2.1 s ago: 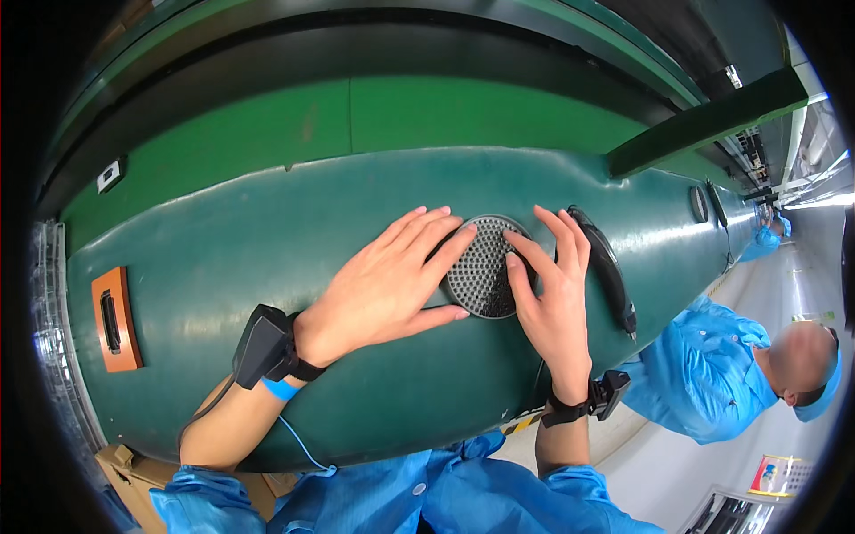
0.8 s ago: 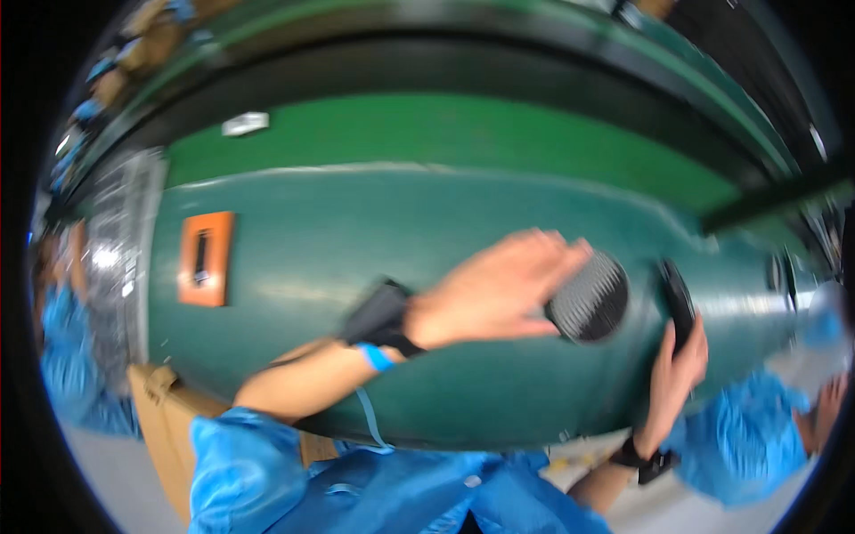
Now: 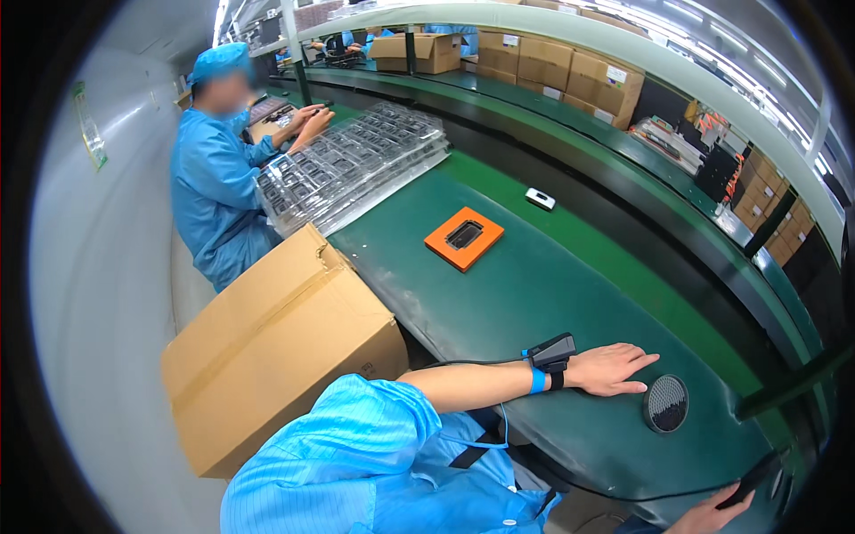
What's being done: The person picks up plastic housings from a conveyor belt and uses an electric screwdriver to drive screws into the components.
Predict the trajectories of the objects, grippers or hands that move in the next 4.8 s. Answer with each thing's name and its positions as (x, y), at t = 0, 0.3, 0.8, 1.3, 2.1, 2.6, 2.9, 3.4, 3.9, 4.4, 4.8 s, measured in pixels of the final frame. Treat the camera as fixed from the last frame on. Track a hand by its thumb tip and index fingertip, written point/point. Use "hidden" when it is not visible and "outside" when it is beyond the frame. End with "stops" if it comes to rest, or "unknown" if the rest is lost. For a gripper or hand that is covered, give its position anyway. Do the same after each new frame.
black electric screwdriver: (751, 481) (673, 422) (613, 346) (628, 342) (638, 318) (628, 315) (638, 296) (720, 277) (705, 280) (716, 333) (739, 379)
left hand: (640, 390)/(654, 355) (644, 388)/(657, 358) (595, 289)/(600, 279) (635, 321)/(636, 307) (629, 324)/(638, 315) (622, 308)/(625, 317) (614, 273)/(639, 295) (733, 307)/(725, 297) (721, 310)/(709, 306) (721, 361)/(719, 343) (696, 330)/(715, 306)
right hand: (739, 476)/(753, 487) (676, 419)/(669, 398) (635, 308)/(615, 320) (642, 321)/(619, 327) (617, 341)/(635, 320) (616, 354)/(636, 331) (633, 358)/(642, 336) (691, 440)/(698, 429) (665, 420)/(664, 411) (661, 359)/(688, 350) (707, 363)/(711, 365)

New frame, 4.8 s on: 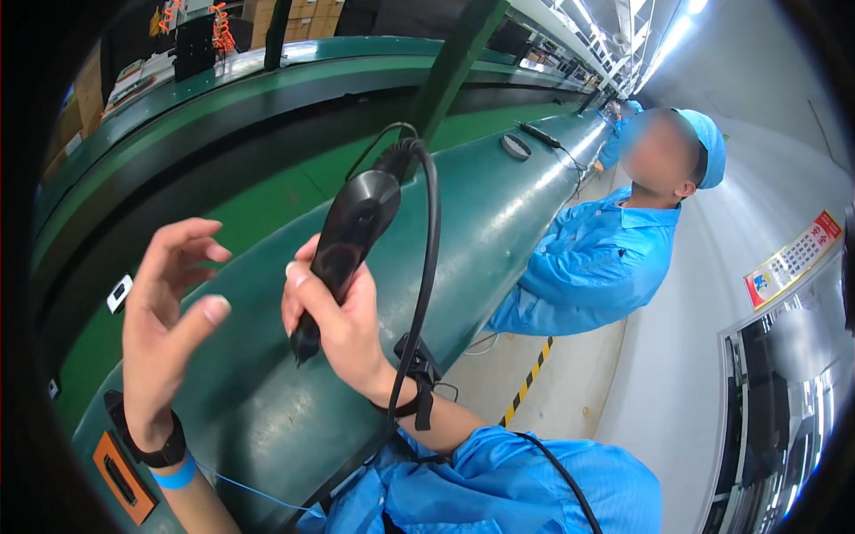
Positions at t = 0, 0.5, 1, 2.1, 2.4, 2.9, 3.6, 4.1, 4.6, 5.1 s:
black electric screwdriver: (341, 254) (322, 292) (295, 305) (266, 300) (272, 285) (302, 158) (515, 310) outside (256, 329) (252, 342)
left hand: (225, 306)/(215, 227) (131, 239)/(163, 255) (159, 248)/(185, 262) (397, 426)/(395, 405) (391, 429)/(407, 427) (344, 374)/(371, 371) (273, 354)/(279, 344) (232, 331)/(235, 316) (111, 279)/(110, 270) (81, 335)/(78, 304)
right hand: (293, 267)/(302, 253) (267, 308)/(278, 303) (259, 319)/(257, 319) (246, 301)/(240, 300) (248, 281)/(242, 278) (314, 92)/(285, 94) (612, 256)/(526, 204) outside/(341, 488) (242, 321)/(243, 345) (242, 345)/(244, 360)

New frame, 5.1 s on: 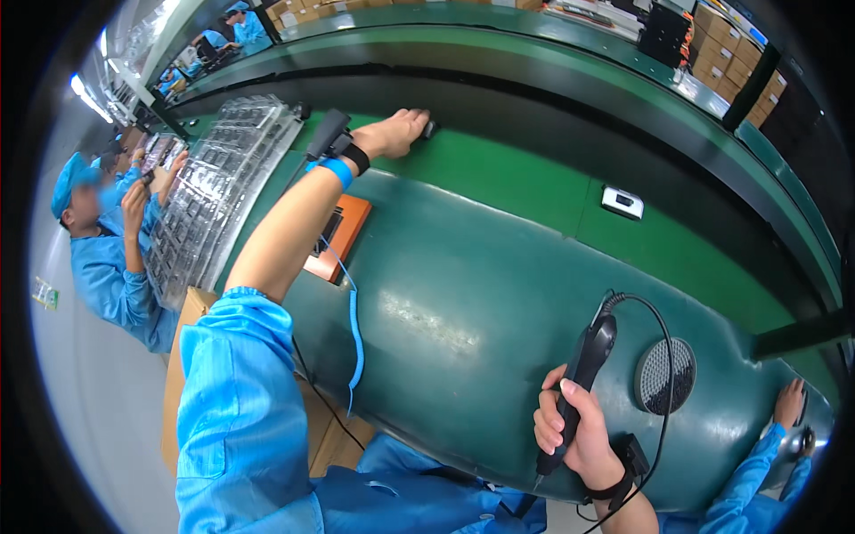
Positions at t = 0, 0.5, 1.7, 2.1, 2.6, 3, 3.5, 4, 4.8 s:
black electric screwdriver: (576, 390) (713, 475) (714, 380) (704, 369) (706, 367) (689, 384) (680, 376) (669, 377) (705, 380)
black and gray plastic housing: (422, 127) (436, 126) (586, 396) (589, 396) (597, 392) (605, 389) (608, 388) (608, 388) (594, 372)
left hand: (401, 136)/(423, 115) (419, 136)/(428, 113) (552, 411)/(587, 391) (553, 413)/(589, 392) (565, 414)/(589, 392) (579, 410)/(589, 395) (582, 410)/(592, 397) (583, 408)/(592, 395) (557, 400)/(591, 374)
right hand: (567, 382)/(549, 387) (723, 464)/(718, 446) (760, 379)/(745, 366) (751, 366)/(734, 354) (761, 348)/(744, 354) (759, 367)/(732, 350) (745, 359)/(717, 339) (733, 361)/(700, 342) (761, 369)/(742, 352)

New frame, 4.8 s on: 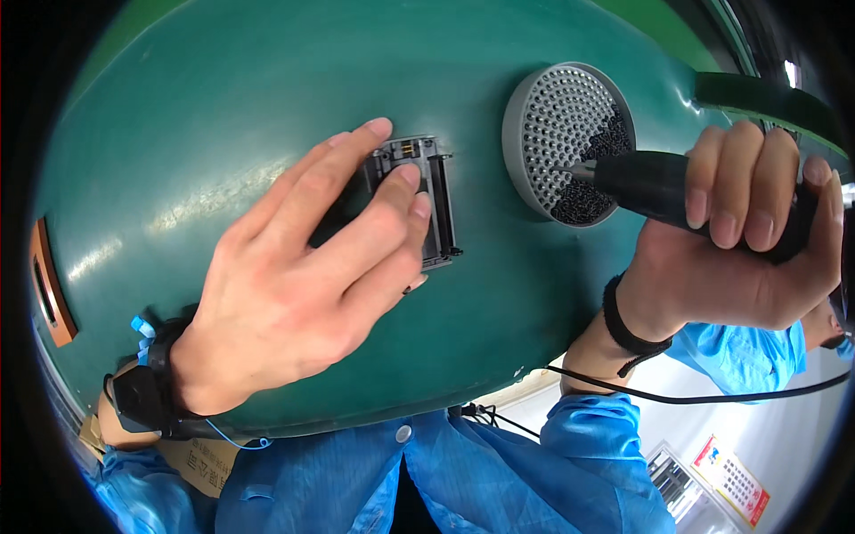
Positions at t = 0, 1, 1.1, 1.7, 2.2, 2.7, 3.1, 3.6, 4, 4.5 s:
black electric screwdriver: (701, 196) (728, 249) (714, 303) (633, 287) (601, 325) (662, 326) (657, 338) (686, 332) (697, 316) (692, 318)
black and gray plastic housing: (412, 203) (434, 192) (442, 190) (446, 184) (451, 185) (437, 191) (423, 196) (416, 198) (428, 196) (428, 193)
left hand: (372, 282)/(404, 212) (382, 268)/(418, 199) (381, 273)/(419, 205) (390, 274)/(416, 213) (402, 246)/(408, 223) (424, 289)/(422, 266) (414, 310)/(409, 300) (414, 319)/(402, 307) (424, 310)/(416, 296) (432, 315)/(415, 294)
right hand: (830, 225)/(818, 180) (844, 272)/(812, 274) (831, 357)/(812, 327) (797, 351)/(765, 313) (787, 391)/(756, 353) (814, 386)/(801, 330) (811, 404)/(803, 347) (822, 390)/(814, 333) (836, 349)/(809, 317) unknown

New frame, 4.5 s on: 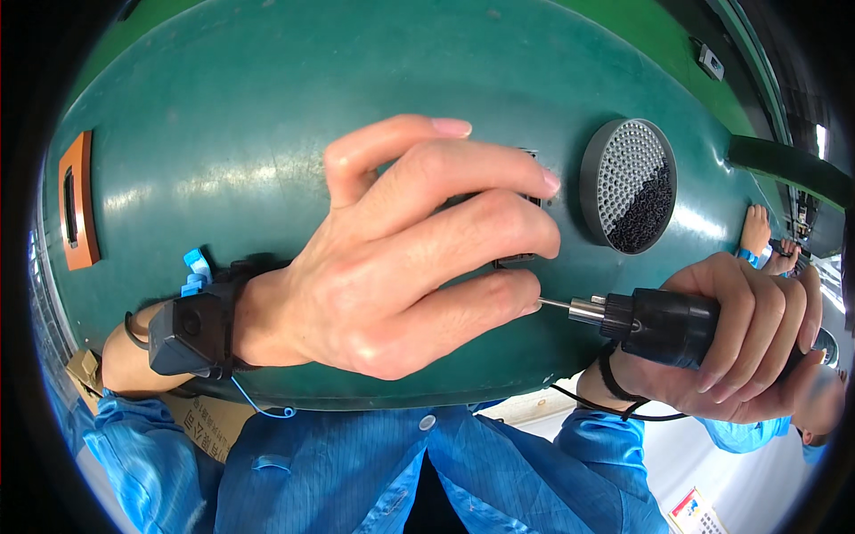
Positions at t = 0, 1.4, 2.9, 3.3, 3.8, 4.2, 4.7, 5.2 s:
black electric screwdriver: (708, 331) (662, 302) (780, 339) (775, 342) (745, 282) (723, 266) (718, 267) (773, 296)
round gray screw tray: (629, 186) (629, 186) (637, 196) (613, 244) (609, 279) stops
black and gray plastic housing: (513, 204) (517, 198) (500, 226) (500, 226) (485, 198) (490, 228) (486, 233) (508, 251)
left hand: (505, 306)/(500, 284) (460, 271)/(491, 229) (605, 241)/(684, 134) (592, 288)/(670, 198) (460, 274)/(493, 211) (468, 278)/(495, 239) (454, 285)/(491, 242) (468, 305)/(495, 267)
right hand: (820, 369)/(804, 342) (777, 379)/(765, 323) (811, 339)/(810, 326) (807, 367)/(798, 353) (816, 317)/(811, 288) (798, 295)/(803, 269) (796, 303)/(784, 273) (841, 329)/(833, 318)

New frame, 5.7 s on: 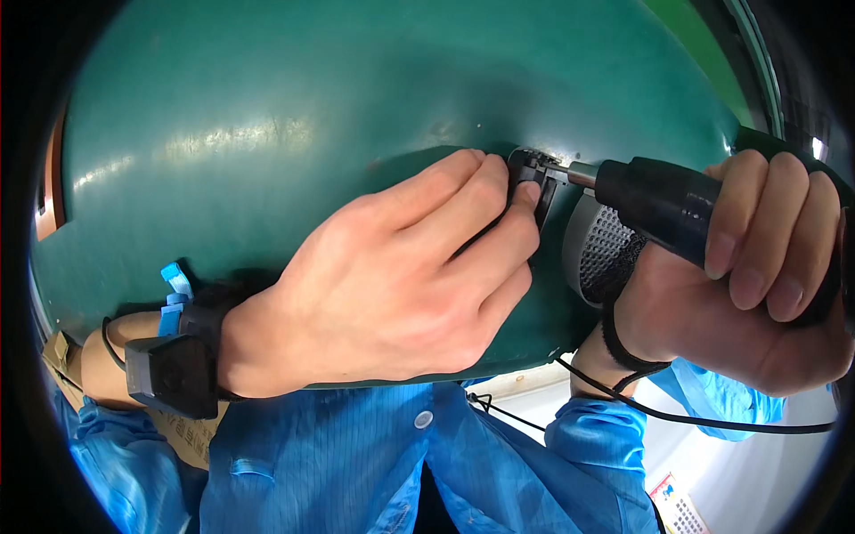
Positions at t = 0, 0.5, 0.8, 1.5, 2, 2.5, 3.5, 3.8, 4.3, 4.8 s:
black electric screwdriver: (715, 223) (702, 221) (694, 221) (663, 225) (713, 286) (714, 260) (659, 283) (651, 278) (660, 288) (645, 296)
black and gray plastic housing: (530, 198) (541, 199) (536, 200) (522, 200) (494, 213) (500, 197) (534, 183) (538, 182) (551, 190) (548, 189)
left hand: (479, 262)/(495, 230) (487, 266)/(499, 239) (479, 265)/(492, 237) (460, 279)/(482, 245) (443, 276)/(499, 231) (446, 256)/(501, 210) (470, 243)/(517, 207) (509, 234)/(529, 208) (530, 254)/(524, 226) (520, 249)/(523, 216)
right hand: (825, 285)/(809, 236) (822, 291)/(792, 241) (820, 293)/(783, 245) (809, 278)/(751, 244) (791, 325)/(799, 303) (791, 298)/(781, 272) (760, 339)/(701, 349) (759, 336)/(701, 344) (769, 344)/(719, 347) (769, 352)/(717, 350)

